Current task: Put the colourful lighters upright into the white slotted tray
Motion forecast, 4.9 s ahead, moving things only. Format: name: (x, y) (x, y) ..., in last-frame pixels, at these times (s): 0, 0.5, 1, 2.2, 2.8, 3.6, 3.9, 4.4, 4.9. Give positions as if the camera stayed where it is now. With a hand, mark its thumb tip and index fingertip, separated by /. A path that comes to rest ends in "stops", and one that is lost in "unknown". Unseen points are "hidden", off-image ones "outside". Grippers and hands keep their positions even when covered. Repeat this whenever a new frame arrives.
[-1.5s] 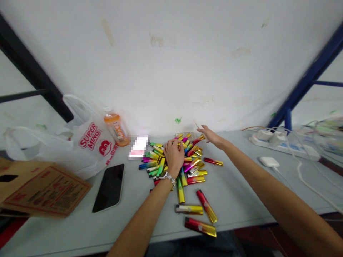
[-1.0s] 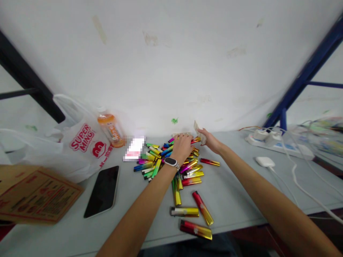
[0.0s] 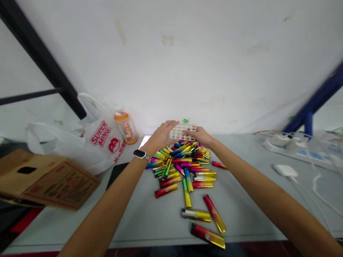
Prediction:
white slotted tray: (182, 132) (168, 134) (174, 137) (171, 139) stops
left hand: (176, 140)/(179, 124) (162, 140)/(163, 131) (165, 141)/(166, 135) (173, 145)/(174, 139) (175, 146)/(178, 140) (170, 143)/(173, 143) (171, 144)/(173, 144) (170, 144)/(173, 145) (177, 149)/(179, 148)
right hand: (183, 133)/(182, 132) (182, 133)/(180, 133) (180, 139)/(178, 140) (188, 135)/(189, 138) (167, 210)/(171, 170) (174, 181)/(173, 162) (163, 242)/(157, 198) (176, 176)/(173, 161) (187, 156)/(185, 150)

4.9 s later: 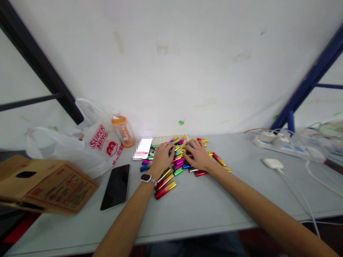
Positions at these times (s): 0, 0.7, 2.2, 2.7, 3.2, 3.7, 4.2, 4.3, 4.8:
magenta and gold lighter: hidden hidden (179, 154) (178, 158) (178, 158) (181, 153) (164, 140) (156, 136) (152, 135)
left hand: (174, 148)/(176, 148) (164, 154)/(171, 145) (173, 152)/(179, 154) (176, 155)/(181, 158) (176, 156)/(181, 158) (175, 156)/(179, 157) (165, 157)/(170, 157) stops
right hand: (184, 154)/(182, 149) (177, 143)/(172, 141) (181, 151)/(186, 162) (179, 152)/(183, 162) (180, 153)/(183, 161) (179, 151)/(181, 156) (161, 134)/(163, 133) (157, 131)/(158, 130) (151, 131)/(151, 132)

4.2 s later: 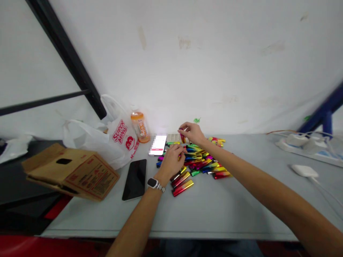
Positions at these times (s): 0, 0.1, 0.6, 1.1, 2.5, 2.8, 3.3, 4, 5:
magenta and gold lighter: (182, 137) (174, 132) (169, 132) stops
magenta and gold lighter: hidden hidden hidden hidden (192, 146) (190, 149) (186, 155) (185, 154) (186, 146)
left hand: (182, 154)/(188, 155) (182, 155)/(187, 156) (181, 155)/(185, 156) (181, 155)/(186, 157) (195, 151)/(195, 149) unknown
right hand: (179, 131)/(180, 130) (174, 128)/(175, 127) (167, 127)/(166, 129) (177, 131)/(175, 126) (195, 147)/(191, 147) (206, 143)/(198, 144) (200, 149)/(196, 148) (201, 149)/(194, 149) (189, 142)/(189, 143)

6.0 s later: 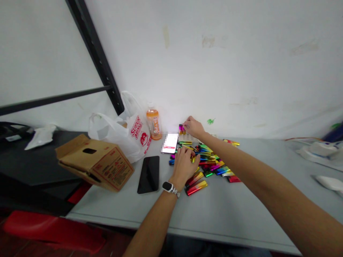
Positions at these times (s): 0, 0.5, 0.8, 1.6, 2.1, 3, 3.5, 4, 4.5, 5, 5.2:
green and gold lighter: hidden hidden (186, 143) (198, 147) (202, 156) (202, 156) (201, 159) (190, 140) (181, 132) stops
left hand: (199, 156)/(195, 156) (194, 155)/(195, 156) (194, 154)/(194, 156) (205, 148)/(205, 152) (212, 153)/(206, 165) (210, 153)/(206, 164) unknown
right hand: (184, 126)/(184, 127) (188, 140)/(185, 134) (189, 146)/(189, 143) (209, 154)/(208, 158) (217, 149)/(215, 158) (215, 151)/(215, 161) (208, 163)/(201, 157) (191, 135)/(195, 133) (180, 127)/(180, 126) stops

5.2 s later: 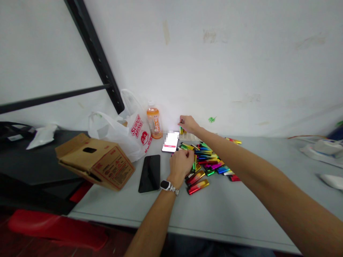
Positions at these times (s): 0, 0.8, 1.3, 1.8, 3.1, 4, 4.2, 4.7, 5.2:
yellow-gold lighter: hidden hidden (186, 133) (188, 136) (225, 153) (221, 154) (218, 150) (189, 131) (186, 130)
left hand: (190, 150)/(190, 159) (190, 151)/(190, 159) (185, 149)/(186, 157) (186, 149)/(187, 155) (200, 151)/(196, 163) (200, 152)/(196, 164) (201, 152)/(197, 164) (199, 151)/(196, 164) (198, 152)/(196, 164)
right hand: (179, 124)/(180, 124) (180, 125)/(180, 125) (184, 134)/(184, 133) (187, 139)/(190, 140) (228, 139)/(222, 157) (223, 142)/(213, 156) (218, 140)/(211, 148) (188, 127)/(187, 125) (185, 126)/(184, 126)

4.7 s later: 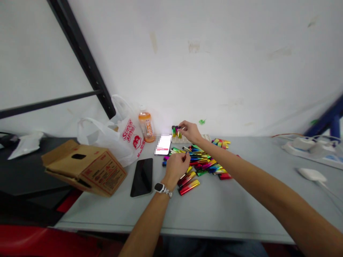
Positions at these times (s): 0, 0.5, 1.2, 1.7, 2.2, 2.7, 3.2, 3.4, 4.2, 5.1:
green and gold lighter: hidden hidden (194, 147) (193, 139) (201, 146) (207, 147) (207, 151) (208, 150) (205, 146) (181, 131)
right hand: (179, 130)/(178, 128) (177, 129)/(176, 130) (195, 148)/(196, 147) (192, 143)/(193, 140) (203, 138)/(205, 145) (202, 143)/(201, 152) (201, 148)/(203, 157) (201, 148)/(203, 158) (199, 147)/(198, 146) (181, 128)/(180, 129)

